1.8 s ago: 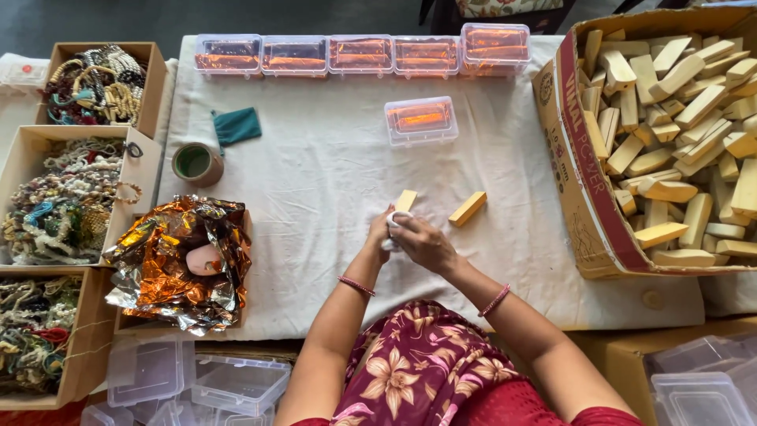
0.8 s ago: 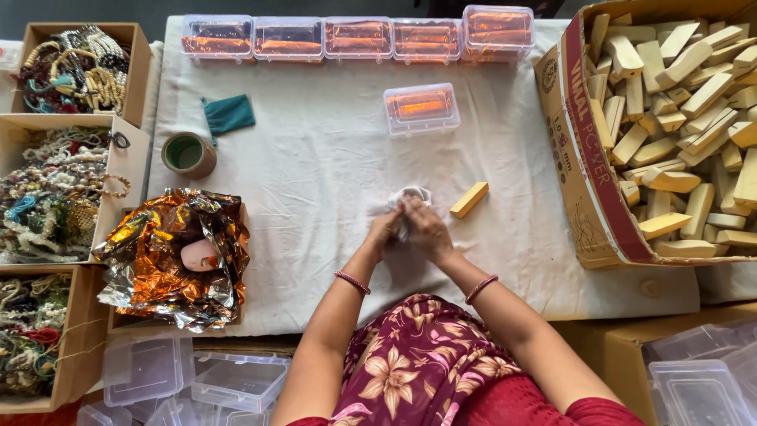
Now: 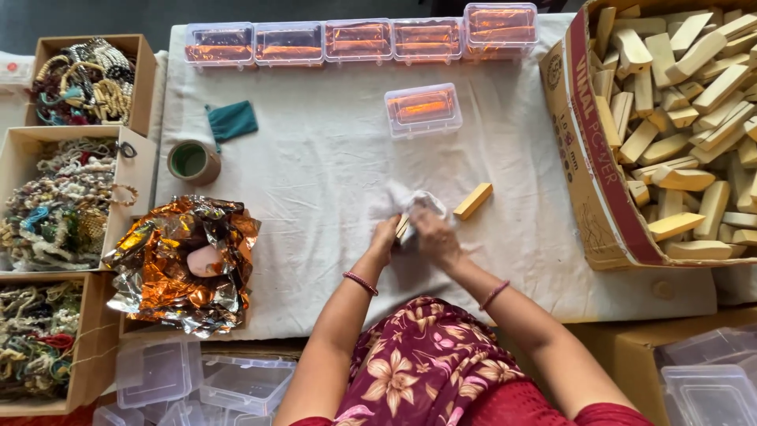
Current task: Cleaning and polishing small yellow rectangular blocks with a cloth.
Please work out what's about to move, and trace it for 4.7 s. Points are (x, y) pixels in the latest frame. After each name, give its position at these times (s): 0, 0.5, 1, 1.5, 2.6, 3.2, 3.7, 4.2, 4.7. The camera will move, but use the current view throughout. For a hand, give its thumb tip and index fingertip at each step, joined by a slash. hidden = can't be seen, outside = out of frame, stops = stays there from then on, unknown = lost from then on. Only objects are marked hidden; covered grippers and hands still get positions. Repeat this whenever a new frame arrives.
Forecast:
white cloth: (419, 206) (429, 220) (409, 206) (408, 205) (418, 190) (415, 187) (417, 188) (413, 198) (388, 191)
small yellow rectangular block: (402, 226) (409, 217) hidden hidden (406, 199) (405, 199) (402, 205) (398, 212) (400, 204)
left hand: (398, 213)/(408, 223) (409, 216)/(408, 202) (389, 199)/(414, 199) (377, 201)/(410, 204) (396, 202)/(407, 205) (396, 206)/(403, 209) (398, 207)/(404, 202) (387, 204)/(397, 203) (376, 190)/(393, 183)
right hand: (421, 219)/(413, 209) (439, 217)/(426, 211) (409, 226)/(404, 214) (411, 221)/(404, 212) (414, 205)/(416, 193) (409, 201)/(412, 192) (411, 207)/(415, 200) (413, 193)/(419, 179) (389, 217)/(387, 201)

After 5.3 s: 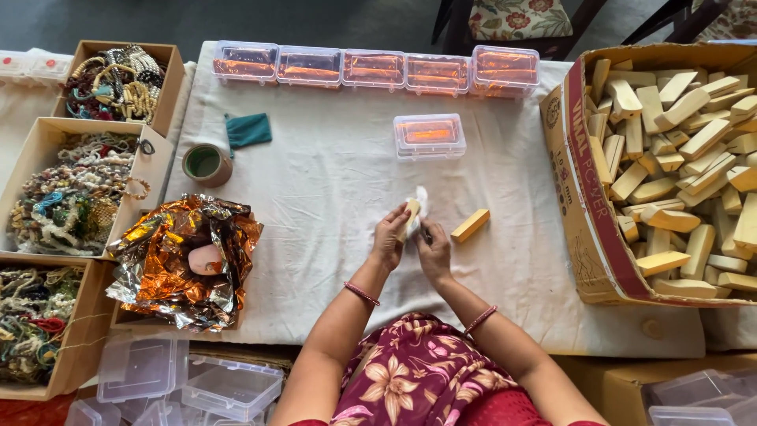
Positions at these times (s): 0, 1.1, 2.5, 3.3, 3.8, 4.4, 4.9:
white cloth: (418, 213) (416, 232) hidden (418, 223) (486, 216) (398, 222) (388, 236)
small yellow rectangular block: (410, 213) hidden (416, 226) (412, 246) (406, 221) stops
left hand: (406, 211)/(409, 202) (405, 224)/(416, 239) (381, 218)/(411, 228) (412, 228)/(419, 226) (403, 217)/(406, 214) (391, 230)/(402, 233) (385, 225)/(407, 229)
right hand: (414, 233)/(418, 220) (417, 229)/(419, 225) (405, 240)/(400, 232) (412, 221)/(415, 211) (459, 226)/(484, 205) (396, 244)/(395, 218) (406, 245)/(401, 231)

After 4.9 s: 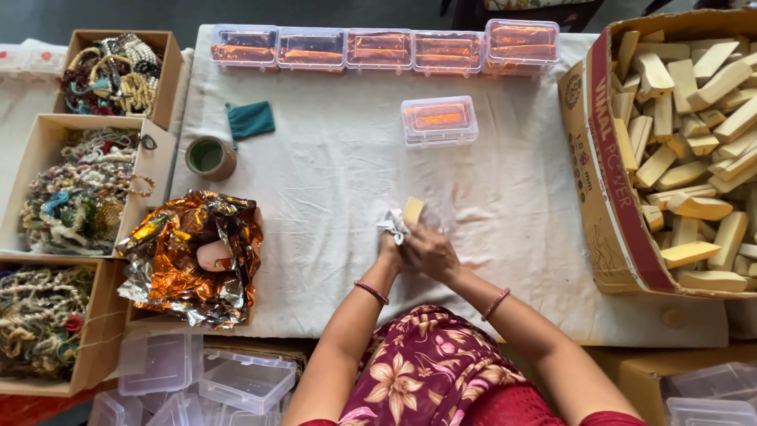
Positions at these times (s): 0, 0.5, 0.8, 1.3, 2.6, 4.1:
white cloth: (393, 225) (469, 205) (434, 209) (408, 223) (424, 214) (454, 220)
small yellow rectangular block: hidden (434, 234) (426, 238) (421, 216) (438, 212) (443, 219)
left hand: (390, 213)/(413, 216) (440, 240)/(435, 219) (425, 225)/(423, 213) (385, 215)/(410, 213) (403, 215)/(401, 190) (418, 221)/(415, 211)
right hand: (412, 234)/(406, 219) (473, 225)/(468, 207) (444, 231)/(439, 218) (419, 241)/(414, 234) (425, 239)/(423, 230) (451, 228)/(456, 220)

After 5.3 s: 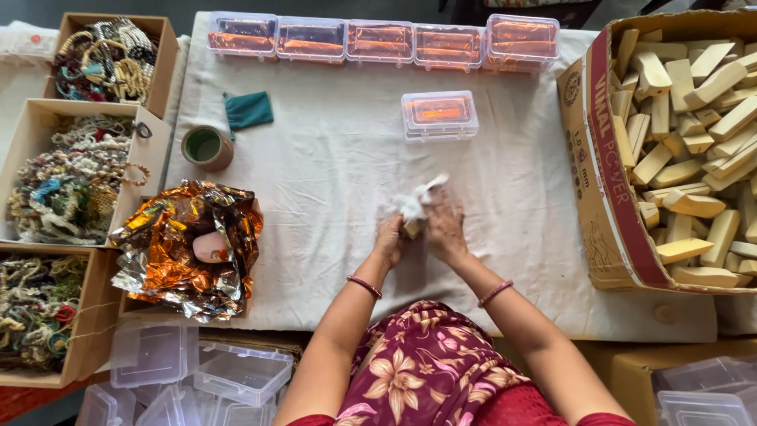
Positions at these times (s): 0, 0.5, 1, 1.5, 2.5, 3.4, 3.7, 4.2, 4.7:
white cloth: (420, 201) (425, 198) (439, 197) (440, 208) (411, 207) (419, 208) (427, 230) (419, 211) (402, 206)
small yellow rectangular block: (410, 228) (412, 225) (414, 220) hidden hidden (434, 211) (411, 214) hidden hidden
left hand: (402, 212)/(409, 212) (414, 231)/(420, 211) (418, 231)/(401, 209) (411, 235)/(403, 204) (402, 211)/(410, 206) (439, 214)/(431, 199) (417, 219)/(408, 185) (412, 234)/(391, 187) (401, 208)/(417, 203)
right hand: (430, 221)/(422, 193) (443, 219)/(436, 196) (446, 217)/(423, 197) (429, 229)/(414, 220) (414, 233)/(408, 221) (442, 217)/(427, 215) (437, 214)/(432, 209) (412, 230)/(417, 214) (409, 232)/(397, 212)

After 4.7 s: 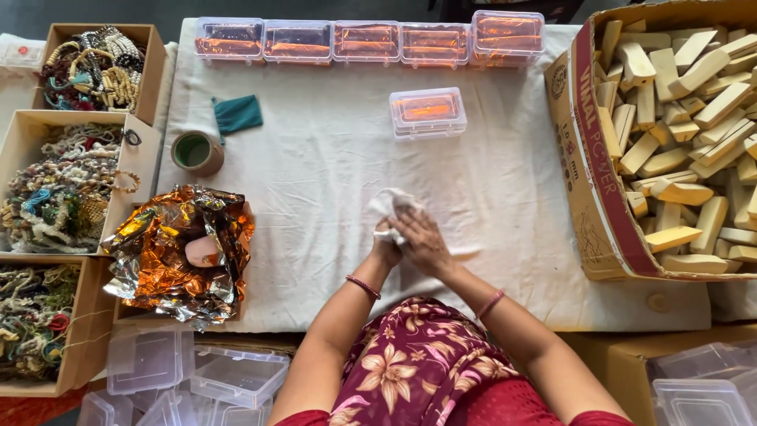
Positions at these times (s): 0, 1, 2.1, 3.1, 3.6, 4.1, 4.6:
white cloth: (394, 209) (394, 213) (432, 198) (437, 220) (421, 208) (427, 217) (417, 202)
small yellow rectangular block: hidden (424, 203) (416, 222) (406, 212) hidden hidden hidden
left hand: (393, 211)/(410, 205) (394, 215)/(413, 212) (406, 219)/(418, 209) (400, 207)/(390, 193) (408, 203)/(427, 199) (427, 224)/(428, 213) (400, 208)/(421, 205)
right hand: (401, 235)/(388, 215) (407, 230)/(389, 210) (437, 199)/(438, 200) (439, 210)/(437, 201) (418, 199)/(425, 172) (421, 193)/(410, 197) (409, 214)/(416, 186)

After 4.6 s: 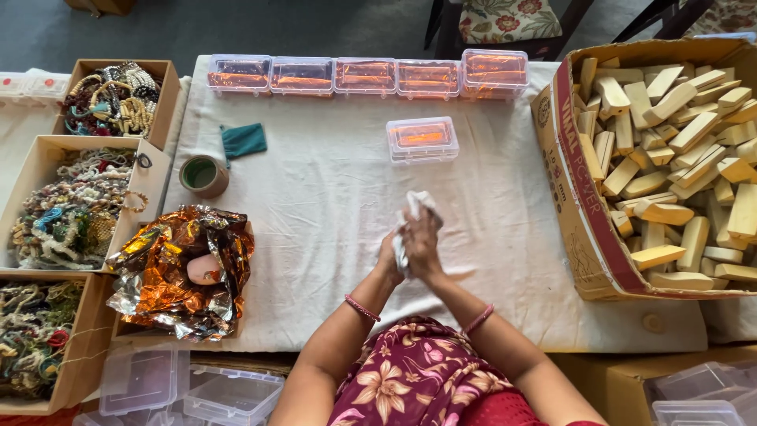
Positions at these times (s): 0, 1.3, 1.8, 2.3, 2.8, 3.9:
white cloth: (415, 219) (418, 223) (432, 243) (427, 219) (409, 229) (426, 221)
small yellow rectangular block: hidden hidden (421, 241) (409, 228) (396, 215) (410, 216)
left hand: (400, 225)/(420, 222) (405, 226)/(417, 221) (417, 225)/(421, 219) (414, 229)/(428, 225) (395, 215)/(396, 214) (400, 216)/(410, 206)
right hand: (408, 230)/(415, 203) (404, 239)/(405, 223) (439, 214)/(428, 214) (417, 230)/(418, 219) (430, 230)/(427, 230) (418, 240)/(421, 216)

